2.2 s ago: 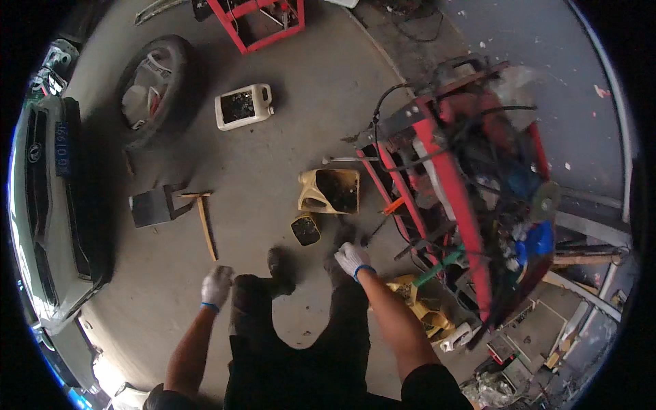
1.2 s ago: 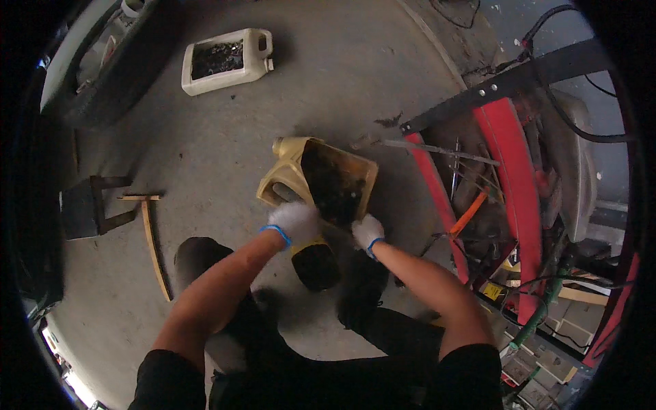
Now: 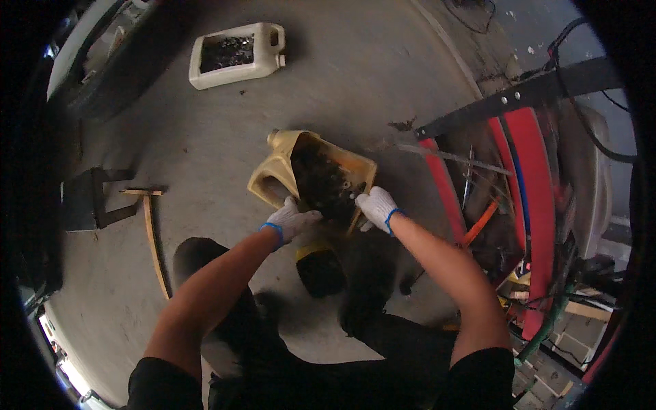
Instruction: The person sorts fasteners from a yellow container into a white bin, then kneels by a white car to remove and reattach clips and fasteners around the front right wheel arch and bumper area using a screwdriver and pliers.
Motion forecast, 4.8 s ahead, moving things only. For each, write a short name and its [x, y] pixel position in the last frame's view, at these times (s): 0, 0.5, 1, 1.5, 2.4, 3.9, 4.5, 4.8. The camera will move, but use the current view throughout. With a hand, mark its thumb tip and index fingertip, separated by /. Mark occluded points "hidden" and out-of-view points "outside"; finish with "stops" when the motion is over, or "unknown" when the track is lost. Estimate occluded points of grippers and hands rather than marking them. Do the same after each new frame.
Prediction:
large yellow cut-open jug of fasteners: [314, 180] [299, 128] [330, 147] [341, 155] [323, 151] [331, 148] [332, 156] [322, 166]
small silver bolt: hidden hidden hidden hidden [358, 135] hidden [347, 152] [341, 145]
left hand: [314, 218]/[296, 198] [268, 167]/[252, 128] [277, 175]/[274, 122] [292, 183]/[290, 131] [284, 171]/[280, 126] [288, 173]/[285, 125] [296, 176]/[290, 136] [286, 181]/[281, 146]
right hand: [357, 195]/[361, 205] [331, 195]/[337, 205] [369, 140]/[352, 118] [345, 165]/[360, 157] [376, 137]/[365, 119] [361, 148]/[353, 138] [351, 153]/[358, 147] [355, 156]/[353, 143]

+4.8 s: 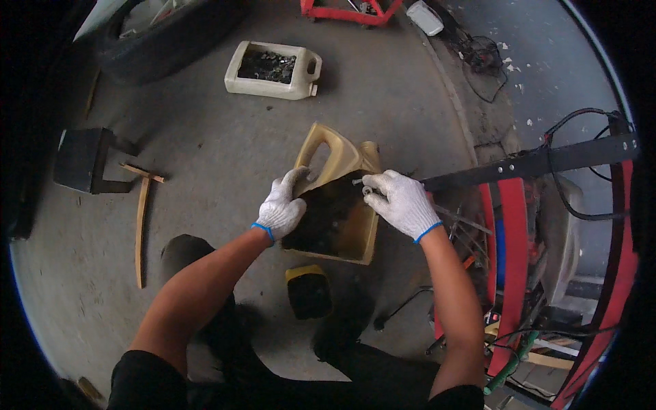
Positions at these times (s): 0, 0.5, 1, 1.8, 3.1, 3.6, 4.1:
large yellow cut-open jug of fasteners: [334, 197] [320, 202] [323, 203] [276, 165] stops
small yellow tub: [309, 292] [309, 292] [309, 292] [309, 292] [368, 273] [358, 266] hidden
small silver bolt: [360, 182] hidden hidden [330, 190] hidden hidden hidden
left hand: [299, 203]/[301, 170] [290, 209]/[289, 180] [299, 218]/[291, 192] [328, 184]/[334, 185] [332, 157]/[339, 157] [280, 106]/[285, 106] [118, 195]/[124, 192]
right hand: [370, 195]/[370, 183] [352, 223]/[357, 216] [345, 221]/[354, 216] [332, 196]/[340, 185] [384, 265]/[392, 258] [335, 149]/[349, 141] [265, 96]/[266, 83]

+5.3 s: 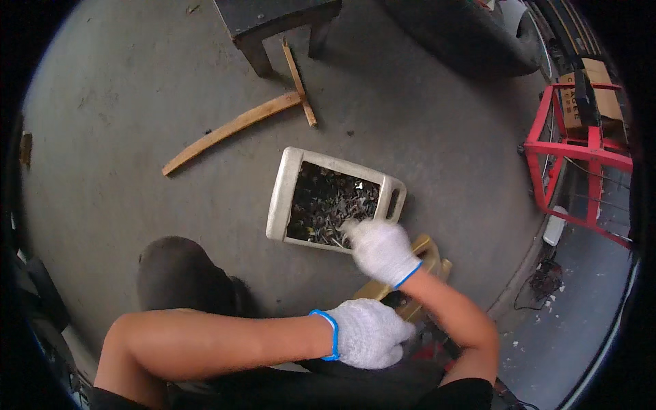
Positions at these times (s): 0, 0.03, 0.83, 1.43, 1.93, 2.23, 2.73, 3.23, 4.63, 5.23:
small metal fastener: hidden hidden hidden [368, 210] [380, 216] [371, 220] hidden hidden hidden hidden
left hand: [392, 350]/[389, 340] [389, 354]/[385, 343] [368, 338]/[363, 330] [374, 339]/[365, 332] [368, 339]/[359, 331] [366, 340]/[358, 333] [364, 339]/[357, 331] [363, 339]/[357, 331] [364, 341]/[360, 332] [367, 342]/[362, 334]
right hand: [356, 239]/[349, 225] [369, 229]/[364, 215] [357, 204]/[360, 205] [373, 214]/[363, 208] [385, 207]/[377, 212] [378, 216]/[370, 210] [372, 213]/[371, 208] [358, 205]/[355, 200] [366, 197]/[359, 191] [353, 240]/[346, 229]

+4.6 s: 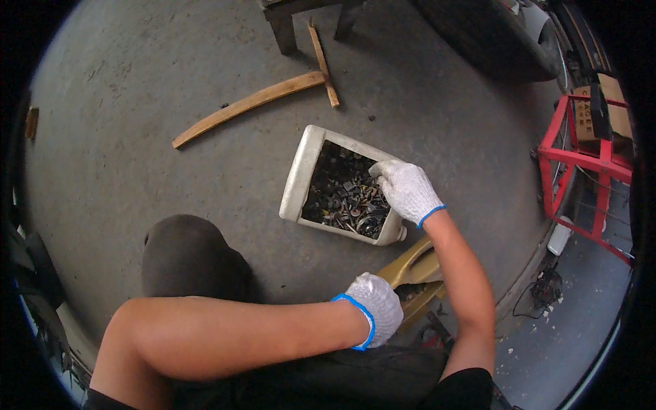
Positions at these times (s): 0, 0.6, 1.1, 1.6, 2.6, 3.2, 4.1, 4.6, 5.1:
right hand: [382, 178]/[375, 172] [366, 222]/[359, 210] [335, 221]/[326, 215] [378, 204]/[374, 199] [373, 207]/[368, 198] [370, 186]/[363, 177] [380, 210]/[374, 198] [336, 179]/[338, 178] [359, 191]/[355, 184]

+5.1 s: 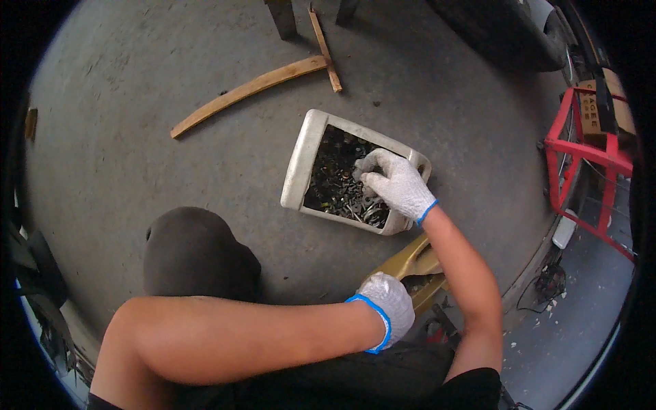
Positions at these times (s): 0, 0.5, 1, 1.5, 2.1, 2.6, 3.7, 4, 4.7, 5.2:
right hand: [363, 178]/[359, 171] [381, 165]/[369, 152] [379, 166]/[370, 149] [376, 176]/[366, 144] [384, 160]/[378, 146] [353, 187]/[342, 178] [374, 170]/[367, 156] [369, 168]/[366, 161] [378, 153]/[372, 143] [379, 159]/[372, 151]

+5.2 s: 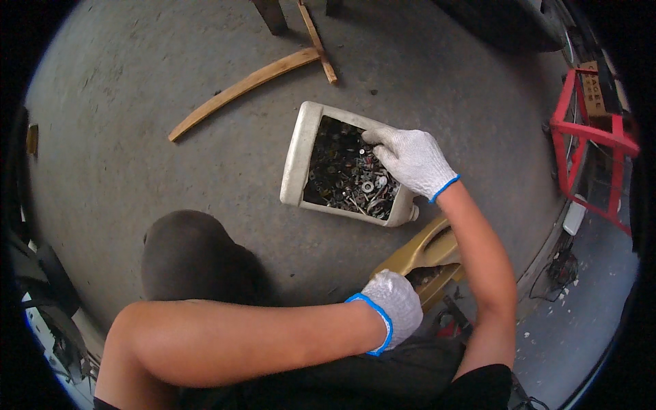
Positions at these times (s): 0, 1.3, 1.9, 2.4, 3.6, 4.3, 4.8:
right hand: [378, 148]/[371, 141] [337, 183]/[324, 168] [379, 171]/[373, 165] [322, 190]/[319, 183] [369, 164]/[369, 158] [386, 156]/[379, 162] [396, 147]/[383, 137]

